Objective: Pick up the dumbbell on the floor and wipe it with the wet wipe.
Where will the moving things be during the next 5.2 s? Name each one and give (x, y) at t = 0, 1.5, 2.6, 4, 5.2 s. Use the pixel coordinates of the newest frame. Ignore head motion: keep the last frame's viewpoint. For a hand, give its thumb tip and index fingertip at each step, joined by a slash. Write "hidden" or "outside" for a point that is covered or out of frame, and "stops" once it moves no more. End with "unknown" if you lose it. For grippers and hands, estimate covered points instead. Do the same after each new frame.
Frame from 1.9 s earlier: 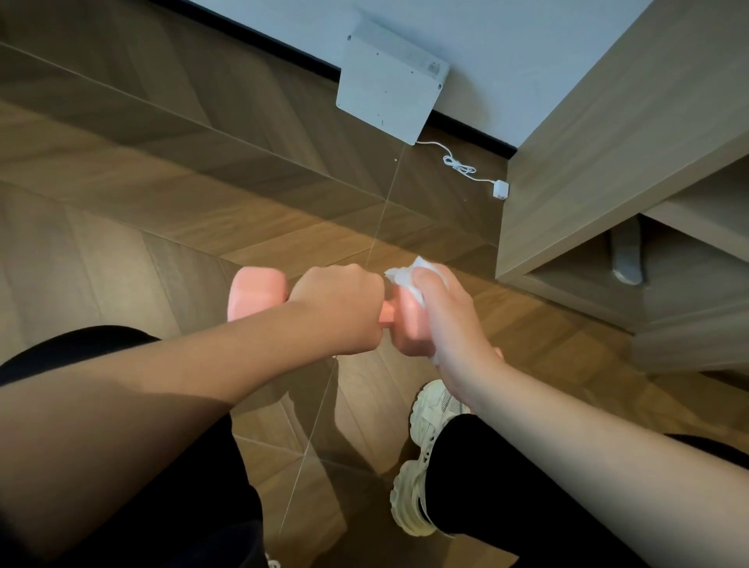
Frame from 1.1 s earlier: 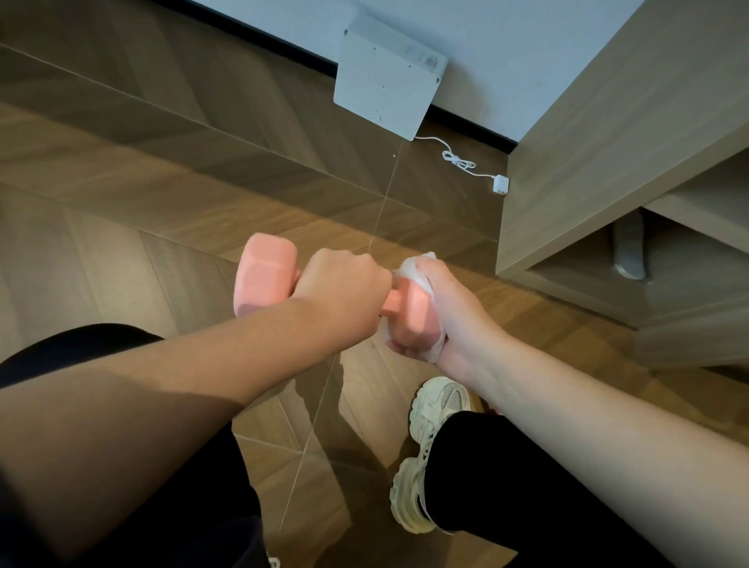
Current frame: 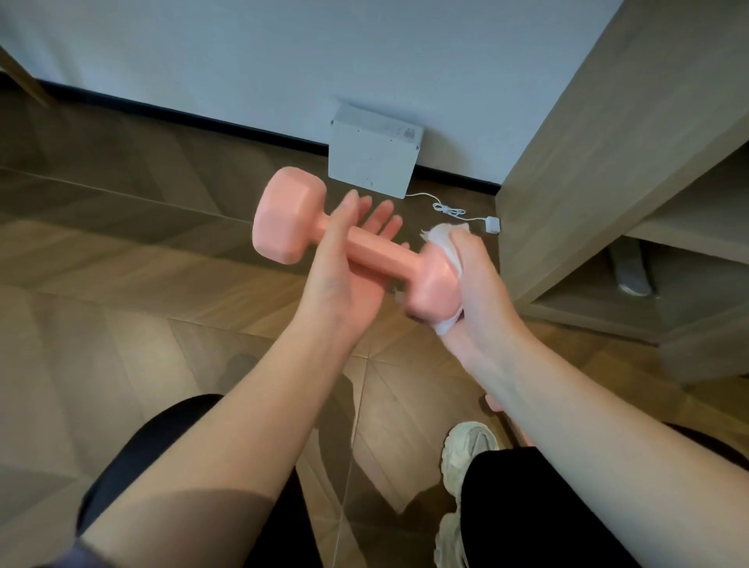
pink dumbbell: (363, 248) (290, 270) (270, 268) (324, 271) (284, 275)
white wet wipe: (446, 255) (368, 284) (363, 296) (386, 370) (350, 386)
left hand: (363, 197)/(379, 206) (298, 235)/(285, 256) (282, 232)/(264, 257) (351, 249)/(326, 264) (292, 210)/(271, 246)
right hand: (426, 237)/(430, 243) (366, 270)/(355, 275) (354, 279)/(338, 278) (370, 305)/(351, 318) (355, 322)/(319, 325)

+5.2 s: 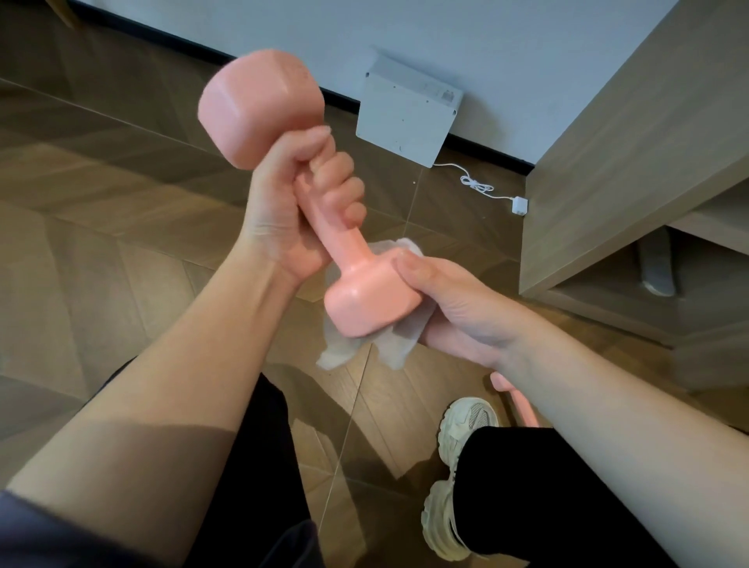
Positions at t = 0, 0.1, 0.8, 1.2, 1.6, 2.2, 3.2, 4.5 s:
pink dumbbell: (322, 207) (319, 207) (325, 203) (310, 204) (307, 208) (324, 199) (329, 227) (326, 219)
white wet wipe: (380, 330) (377, 330) (399, 269) (394, 278) (385, 260) (399, 315) (386, 297) (399, 282)
left hand: (338, 136)/(313, 172) (336, 145)/(303, 173) (341, 141)/(326, 164) (327, 142)/(298, 175) (320, 150)/(298, 182) (342, 128)/(332, 157) (356, 179)/(331, 199) (350, 164)/(338, 174)
right hand: (397, 260)/(351, 267) (367, 261)/(345, 261) (346, 316)/(360, 256) (365, 294)/(363, 271) (343, 307)/(361, 234) (376, 295)/(361, 262) (366, 333)/(381, 283) (374, 315)/(372, 255)

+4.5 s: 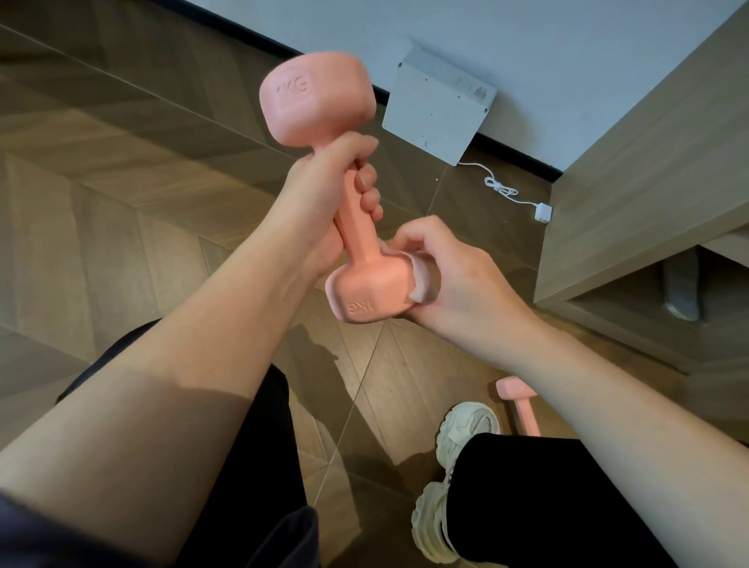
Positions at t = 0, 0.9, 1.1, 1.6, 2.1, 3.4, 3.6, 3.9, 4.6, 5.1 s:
pink dumbbell: (348, 205) (349, 214) (356, 227) (359, 222) (365, 223) (374, 209) (374, 213) (379, 223) (369, 206) (391, 212)
white wet wipe: (417, 276) (409, 272) (401, 289) (410, 280) (406, 282) (429, 259) (427, 263) (418, 280) (414, 268) (443, 260)
left hand: (378, 149)/(364, 159) (377, 166)/(366, 174) (381, 180)/(371, 186) (399, 163)/(368, 189) (399, 174)/(374, 194) (410, 150)/(386, 181) (413, 158)/(381, 185) (423, 175)/(391, 199) (402, 168)/(379, 185) (427, 149)/(412, 178)
right hand: (387, 308)/(391, 246) (387, 303)/(405, 278) (393, 318)/(389, 283) (385, 327)/(395, 307) (402, 318)/(411, 300) (385, 325)/(395, 275) (400, 314)/(396, 266) (405, 318)/(395, 290) (393, 313)/(403, 281) (406, 344)/(427, 290)

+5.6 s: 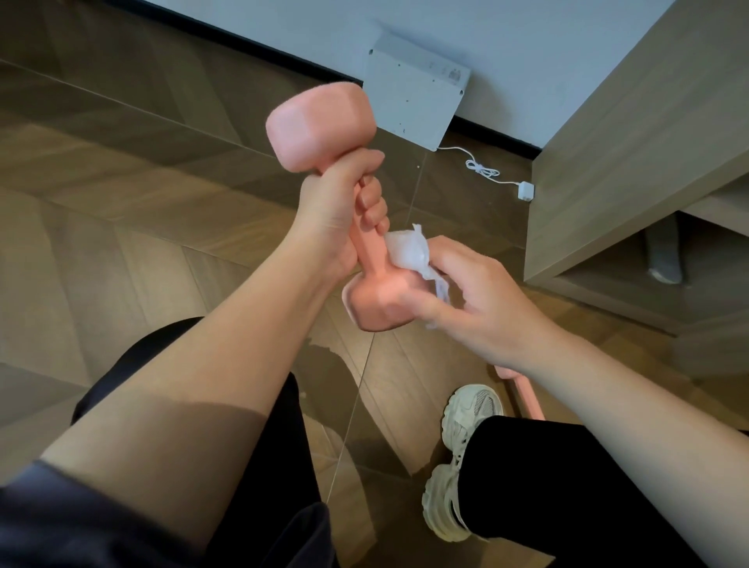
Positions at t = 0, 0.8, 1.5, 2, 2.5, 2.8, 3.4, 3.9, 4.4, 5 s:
pink dumbbell: (357, 218) (342, 219) (355, 210) (349, 222) (344, 218) (354, 213) (346, 224) (332, 181) (352, 208) (387, 237)
white wet wipe: (414, 255) (384, 270) (428, 238) (387, 266) (386, 266) (427, 250) (392, 255) (457, 222) (415, 222) (394, 291)
left hand: (383, 162)/(357, 187) (366, 170)/(352, 184) (381, 148)/(357, 175) (373, 166)/(360, 185) (366, 162)/(355, 182) (372, 144)/(342, 177) (359, 162)/(343, 181) (336, 108)/(305, 144) (375, 152)/(359, 171) (424, 183)/(417, 196)
right hand: (398, 291)/(406, 281) (372, 321)/(376, 273) (394, 328)/(400, 247) (412, 309)/(391, 276) (408, 306)/(385, 268) (393, 330)/(394, 248) (403, 308)/(396, 255) (416, 257)/(422, 241) (458, 182)/(391, 239) (380, 284)/(396, 292)

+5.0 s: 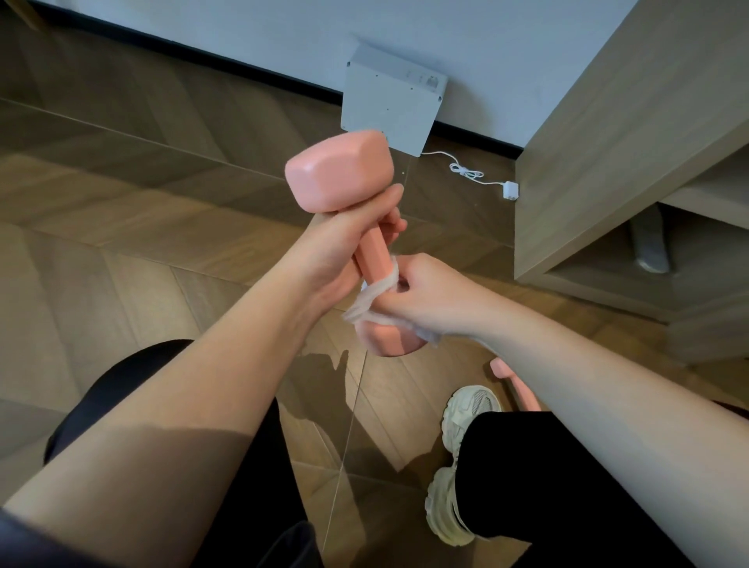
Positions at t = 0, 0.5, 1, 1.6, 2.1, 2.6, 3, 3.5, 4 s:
pink dumbbell: (369, 248) (386, 245) (396, 245) (404, 259) (413, 298) (424, 299) (425, 300) (430, 297) (434, 291)
white wet wipe: (379, 301) (389, 300) (394, 289) (412, 306) (410, 323) (417, 327) (386, 312) (391, 305) (396, 298)
left hand: (401, 194)/(393, 207) (383, 174)/(353, 145) (392, 180)/(358, 158) (400, 198)/(372, 207) (383, 235)/(384, 258) (380, 262)/(381, 252) (360, 234)/(359, 280) (383, 264)/(372, 251) (383, 273)/(378, 243)
right hand: (365, 295)/(382, 302) (387, 296)/(377, 299) (388, 293)/(384, 288) (389, 288)/(390, 291) (387, 304)/(402, 303) (380, 299)/(390, 294) (373, 307)/(380, 299) (383, 299)/(379, 291) (389, 291)/(389, 286)

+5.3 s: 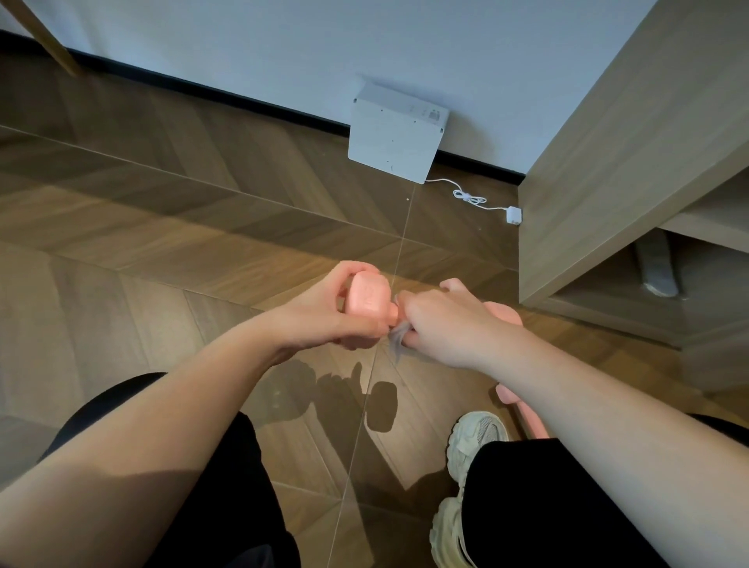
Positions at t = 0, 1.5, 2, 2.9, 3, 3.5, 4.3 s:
pink dumbbell: (433, 319) (417, 333) (397, 312) (408, 322) (415, 330) (447, 338) (435, 238)
white wet wipe: (399, 335) (413, 341) (410, 336) (420, 339) (425, 340) (434, 299) (453, 216)
left hand: (387, 327)/(381, 275) (358, 274)/(354, 336) (368, 272)/(350, 250) (376, 270)/(359, 303) (371, 280)/(361, 343) (408, 300)/(392, 354) (375, 239)/(409, 292)
right hand: (398, 324)/(405, 324) (418, 340)/(406, 323) (405, 334)/(403, 322) (419, 341)/(414, 325) (425, 340)/(421, 326) (404, 344)/(403, 336) (434, 184)/(441, 197)

